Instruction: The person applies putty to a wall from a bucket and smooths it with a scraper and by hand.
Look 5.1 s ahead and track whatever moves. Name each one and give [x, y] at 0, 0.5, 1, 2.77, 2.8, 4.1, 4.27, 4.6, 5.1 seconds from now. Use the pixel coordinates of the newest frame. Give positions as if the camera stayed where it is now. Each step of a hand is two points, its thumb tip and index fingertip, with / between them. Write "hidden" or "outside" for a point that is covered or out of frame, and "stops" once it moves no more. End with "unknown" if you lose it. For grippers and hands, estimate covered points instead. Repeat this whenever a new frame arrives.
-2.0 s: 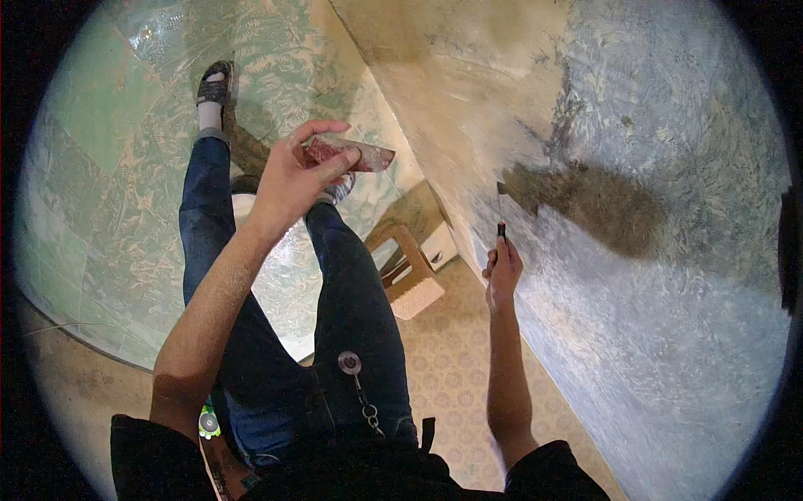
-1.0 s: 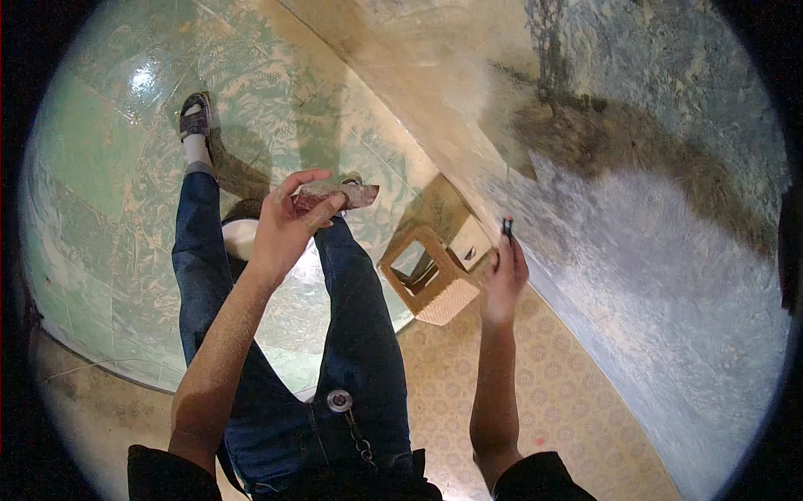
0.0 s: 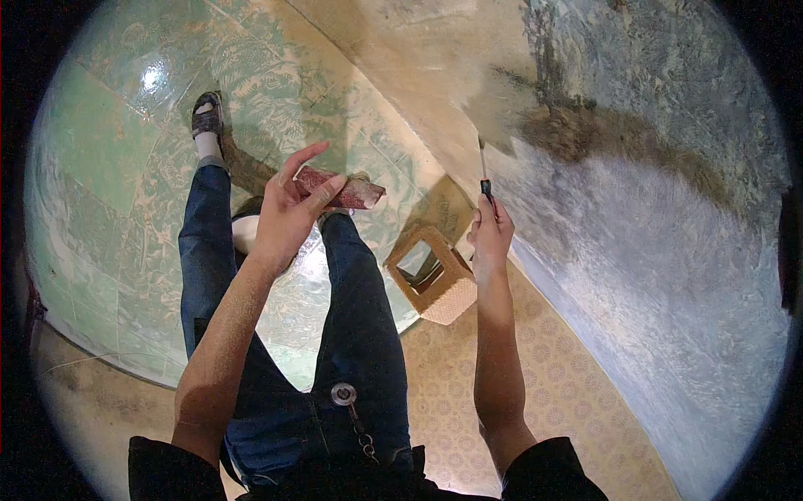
putty knife with black and orange handle: [486, 180] [495, 181] [490, 181] [637, 336] [647, 345] hidden [689, 478] [694, 478] [698, 485]
reddish-brown piece of sandpaper: [341, 190] [354, 152] [343, 148] hidden hidden outside outside outside outside
left hand: [337, 182]/[330, 148] [337, 149]/[311, 98] [334, 151]/[327, 104] unknown
right hand: [482, 203]/[477, 206] [496, 207]/[488, 205] [492, 206]/[484, 210] [625, 361]/[619, 335] [632, 370]/[628, 345] outside outside/[646, 492] outside/[658, 487] outside/[664, 487]

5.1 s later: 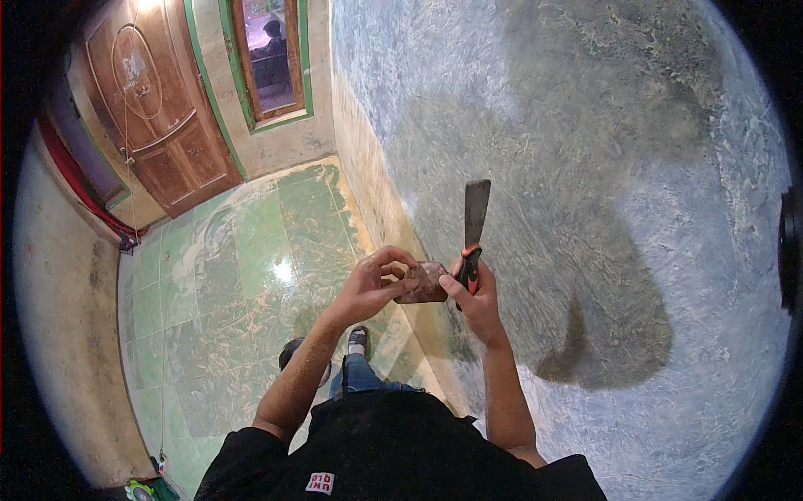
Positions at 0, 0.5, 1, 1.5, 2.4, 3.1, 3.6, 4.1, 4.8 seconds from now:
putty knife with black and orange handle: [472, 249] [473, 249] [496, 250] [490, 242] [472, 246] [482, 245] [462, 268] [457, 333] [449, 337]
reddish-brown piece of sandpaper: [422, 283] [430, 276] [443, 267] [438, 264] [434, 251] [439, 246] [426, 263] [367, 317] [378, 324]
left hand: [414, 286]/[414, 265] [425, 274]/[427, 247] [424, 254]/[433, 258] [417, 252]/[435, 253] [408, 237]/[439, 239] [410, 238]/[435, 235] [409, 250]/[426, 241] [356, 305]/[367, 309] [375, 314]/[386, 324]
right hand: [445, 276]/[454, 280] [445, 279]/[455, 276] [462, 267]/[470, 269] [455, 256]/[463, 256] [446, 262]/[448, 264] [452, 267]/[458, 263] [436, 293]/[443, 290] [456, 343]/[456, 339] [448, 338]/[453, 340]

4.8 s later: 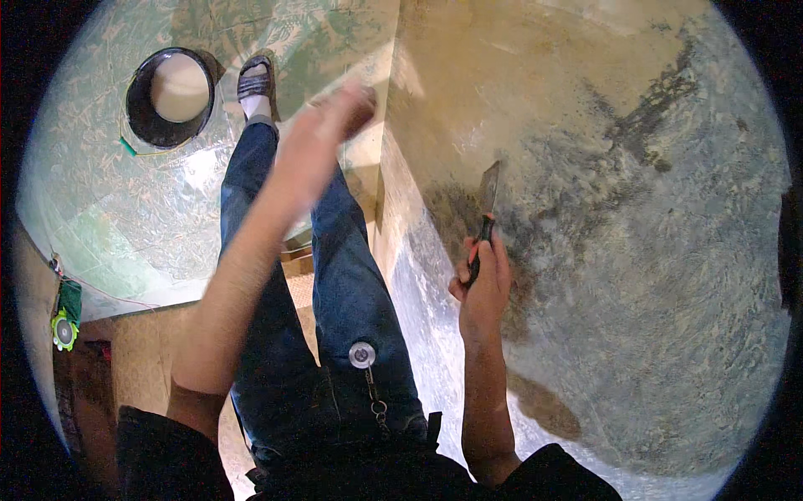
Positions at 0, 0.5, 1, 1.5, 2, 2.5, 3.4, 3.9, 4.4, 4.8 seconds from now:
putty knife with black and orange handle: [488, 219] [453, 234] [460, 230] [479, 223] [444, 233] [453, 224] [458, 225] [433, 236] [463, 228] [462, 214]
reddish-brown piece of sandpaper: [353, 110] [482, 135] [544, 216] [539, 179] [462, 139] [498, 172] [572, 233] [450, 135] [529, 196] [510, 160]
left hand: [357, 88]/[375, 104] [591, 231]/[537, 180] [584, 232]/[526, 170] [556, 192]/[508, 145] [524, 161]/[473, 131] [539, 182]/[486, 152] [597, 256]/[544, 186] [515, 175]/[489, 150] [546, 230]/[518, 174] [554, 185]/[504, 138]
right hand: [488, 236]/[487, 222] [453, 254]/[451, 241] [459, 251]/[458, 241] [469, 246]/[463, 237] [447, 250]/[443, 238] [451, 246]/[450, 228] [456, 251]/[460, 231] [437, 253]/[439, 233] [451, 250]/[453, 231] [465, 252]/[466, 235]

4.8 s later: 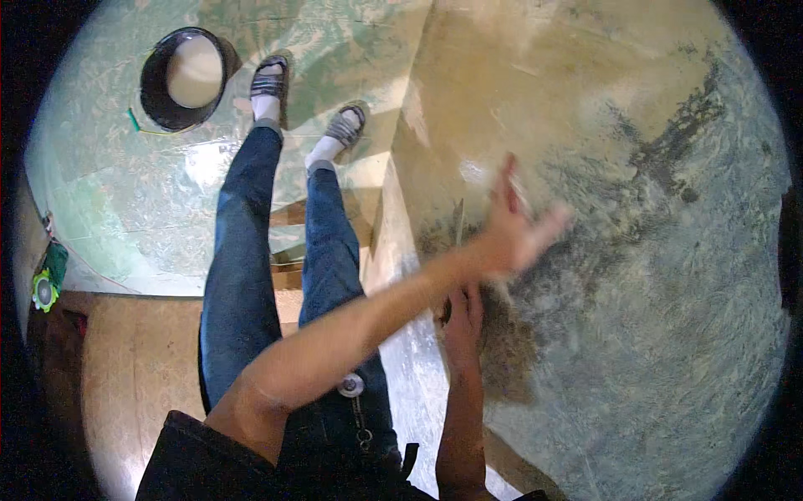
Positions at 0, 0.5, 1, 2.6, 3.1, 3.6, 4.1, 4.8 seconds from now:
putty knife with black and orange handle: [457, 243] [474, 262] [447, 263] [447, 259] [458, 270] [442, 256] [461, 258] [500, 261]
reddish-brown piece of sandpaper: [516, 188] [558, 245] [489, 164] [464, 163] [562, 258] [538, 181] [560, 154] [397, 116]
left hand: [560, 218]/[511, 165] [592, 272]/[544, 194] [536, 214]/[510, 174] [497, 179]/[471, 162] [595, 270]/[551, 204] [595, 245]/[558, 168] [582, 213]/[567, 132] [419, 128]/[416, 107]
right hand: [456, 284]/[459, 266] [464, 290]/[470, 273] [440, 289]/[449, 268] [437, 293]/[441, 273] [446, 293]/[449, 280] [441, 293]/[449, 272] [489, 342]/[509, 314] [486, 280]/[504, 256]

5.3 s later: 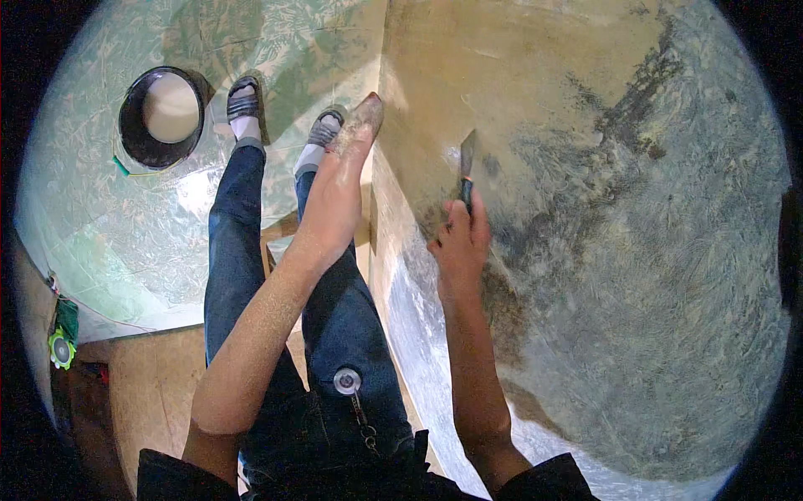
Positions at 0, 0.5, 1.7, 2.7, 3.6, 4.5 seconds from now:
putty knife with black and orange handle: [467, 180] [487, 249] [455, 265] [433, 286] [452, 260] [437, 257]
reddish-brown piece of sandpaper: [360, 123] [380, 139] [552, 216] [455, 166] [516, 196] [462, 181]
left hand: [368, 137]/[366, 119] [382, 149]/[387, 134] [590, 212]/[543, 163] [504, 186]/[471, 155] [546, 214]/[495, 163] [485, 188]/[442, 161]
right hand: [459, 219]/[471, 198] [476, 277]/[493, 249] [460, 294]/[461, 280] [438, 294]/[430, 287] [451, 282]/[450, 267] [435, 279]/[433, 271]

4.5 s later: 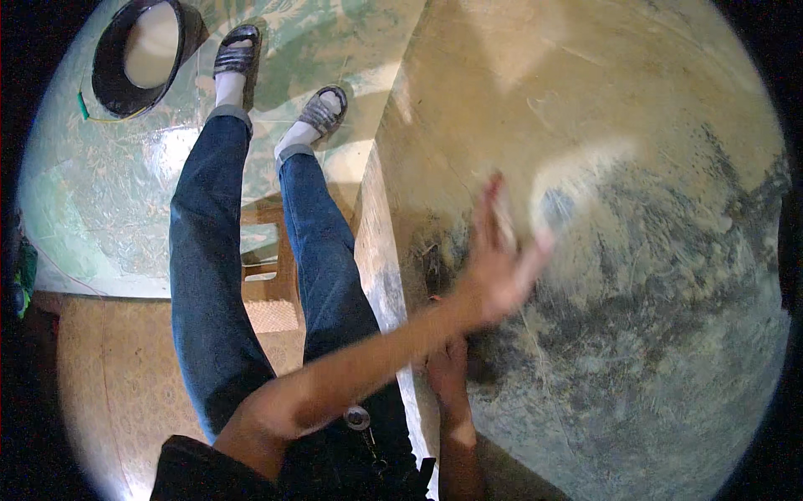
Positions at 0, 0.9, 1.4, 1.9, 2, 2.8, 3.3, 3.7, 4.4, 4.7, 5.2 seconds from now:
putty knife with black and orange handle: [437, 296] [441, 298] [455, 306] [450, 304] [438, 302] [429, 312] [446, 304] [449, 297] [454, 292] [458, 304] [446, 299]
reddish-brown piece of sandpaper: [502, 213] [499, 148] [562, 282] [555, 235] [495, 137] [491, 176] [498, 173] [471, 178] [532, 208] [545, 246] [517, 223]
left hand: [531, 231]/[480, 181] [564, 199]/[494, 139] [594, 302]/[546, 216] [581, 246]/[535, 177] [540, 195]/[499, 136] [552, 253]/[505, 182] [547, 194]/[487, 155] [523, 174]/[467, 158] [565, 218]/[503, 173] [595, 262]/[531, 205] [557, 234]/[493, 188]
right hand: [430, 323]/[427, 311] [437, 325]/[436, 307] [440, 329]/[439, 313] [438, 333]/[446, 309] [433, 333]/[436, 310] [426, 339]/[431, 317] [444, 333]/[444, 312] [447, 323]/[449, 306] [447, 325]/[446, 308] [475, 330]/[462, 318] [443, 338]/[442, 326]

